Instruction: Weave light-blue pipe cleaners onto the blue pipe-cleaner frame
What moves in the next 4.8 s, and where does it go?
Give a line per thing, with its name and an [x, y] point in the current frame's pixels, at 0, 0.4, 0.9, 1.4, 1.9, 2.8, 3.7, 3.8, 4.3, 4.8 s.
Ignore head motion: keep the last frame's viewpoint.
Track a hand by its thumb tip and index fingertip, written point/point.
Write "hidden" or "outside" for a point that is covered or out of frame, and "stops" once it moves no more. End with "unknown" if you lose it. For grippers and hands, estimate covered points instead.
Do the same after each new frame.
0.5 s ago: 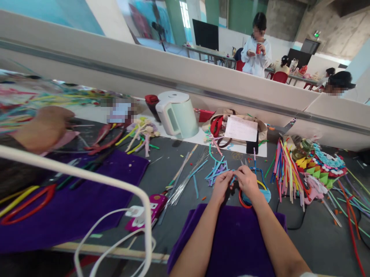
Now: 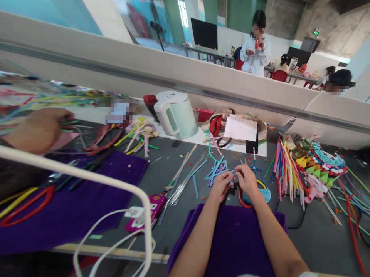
short light-blue pipe cleaner: [234, 176] [234, 173] [236, 172] [235, 164] [236, 148] [231, 148] stops
left hand: [235, 174]/[234, 177] [233, 173]/[233, 176] [237, 175]/[236, 176] [237, 174]/[235, 173] [238, 176]/[238, 174] [246, 184]/[249, 185] [245, 184]/[247, 189] [245, 184]/[247, 189] [245, 183]/[247, 188] [240, 182]/[240, 192]
right hand: [238, 173]/[234, 171] [238, 171]/[236, 168] [239, 170]/[237, 173] [238, 160]/[238, 164] [236, 145]/[236, 148] [228, 164]/[226, 164] [228, 171]/[226, 171] [227, 171]/[224, 170] [223, 177]/[223, 176] [210, 168]/[208, 169]

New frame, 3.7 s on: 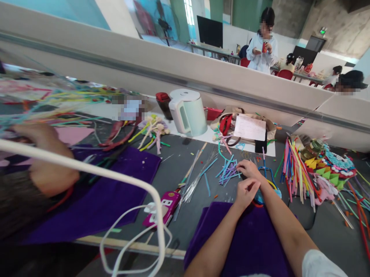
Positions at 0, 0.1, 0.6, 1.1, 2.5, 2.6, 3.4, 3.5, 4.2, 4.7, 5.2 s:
left hand: [259, 182]/[261, 188] [259, 182]/[261, 188] [259, 182]/[260, 187] [255, 181]/[255, 190] [246, 174]/[247, 176] [247, 175]/[248, 176] [247, 175]/[247, 177] [249, 177]/[248, 178] [250, 179]/[248, 176] [247, 173]/[245, 168] [250, 175]/[250, 170]
right hand: [239, 170]/[236, 170] [238, 169]/[235, 169] [234, 175]/[235, 174] [223, 166]/[220, 167] [251, 168]/[247, 169] [254, 167]/[250, 167] [257, 166]/[249, 158] [256, 165]/[249, 160] [255, 169]/[250, 167] [248, 176]/[246, 171] [251, 174]/[248, 176]

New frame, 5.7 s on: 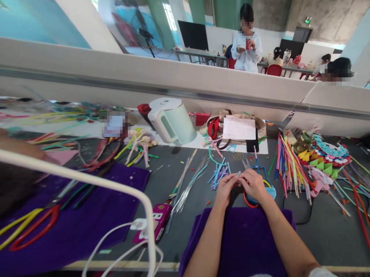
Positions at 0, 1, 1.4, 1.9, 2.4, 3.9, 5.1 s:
short light-blue pipe cleaner: [239, 174] [242, 178] [242, 180] [242, 180] [241, 177] [238, 146] [235, 149]
right hand: [240, 179]/[238, 180] [244, 178]/[242, 178] [245, 176]/[244, 179] [245, 178]/[242, 179] [244, 177]/[241, 178] [240, 143]/[240, 144] [239, 147]/[240, 149]

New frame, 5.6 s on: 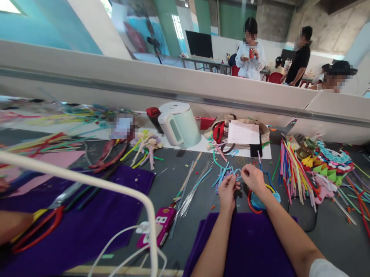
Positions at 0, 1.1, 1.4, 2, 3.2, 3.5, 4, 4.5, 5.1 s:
short light-blue pipe cleaner: [238, 173] [245, 180] [245, 179] [244, 179] [245, 182] stops
left hand: [236, 177]/[235, 176] [245, 179]/[244, 181] [246, 180]/[245, 182] [241, 177]/[242, 179] [244, 180]/[244, 178] [244, 180]/[244, 182] [245, 180]/[245, 184] [246, 181]/[247, 184] [245, 180]/[244, 184]
right hand: [243, 172]/[242, 174] [247, 179]/[244, 175] [247, 177]/[245, 174] [247, 178]/[246, 176] [247, 179]/[247, 181] [249, 181]/[246, 181] [247, 179]/[246, 184] stops

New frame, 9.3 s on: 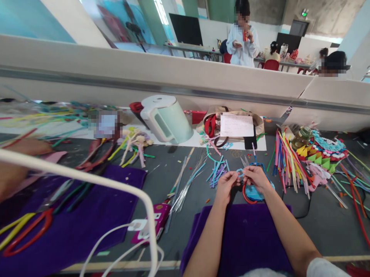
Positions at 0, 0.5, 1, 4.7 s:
short light-blue pipe cleaner: [240, 174] [235, 148] stops
left hand: [239, 174]/[239, 174] [233, 171]/[233, 171] [233, 172]/[235, 172] [254, 191]/[248, 190]
right hand: [243, 171]/[243, 173] [239, 148]/[237, 151] [238, 144]/[238, 142] unknown

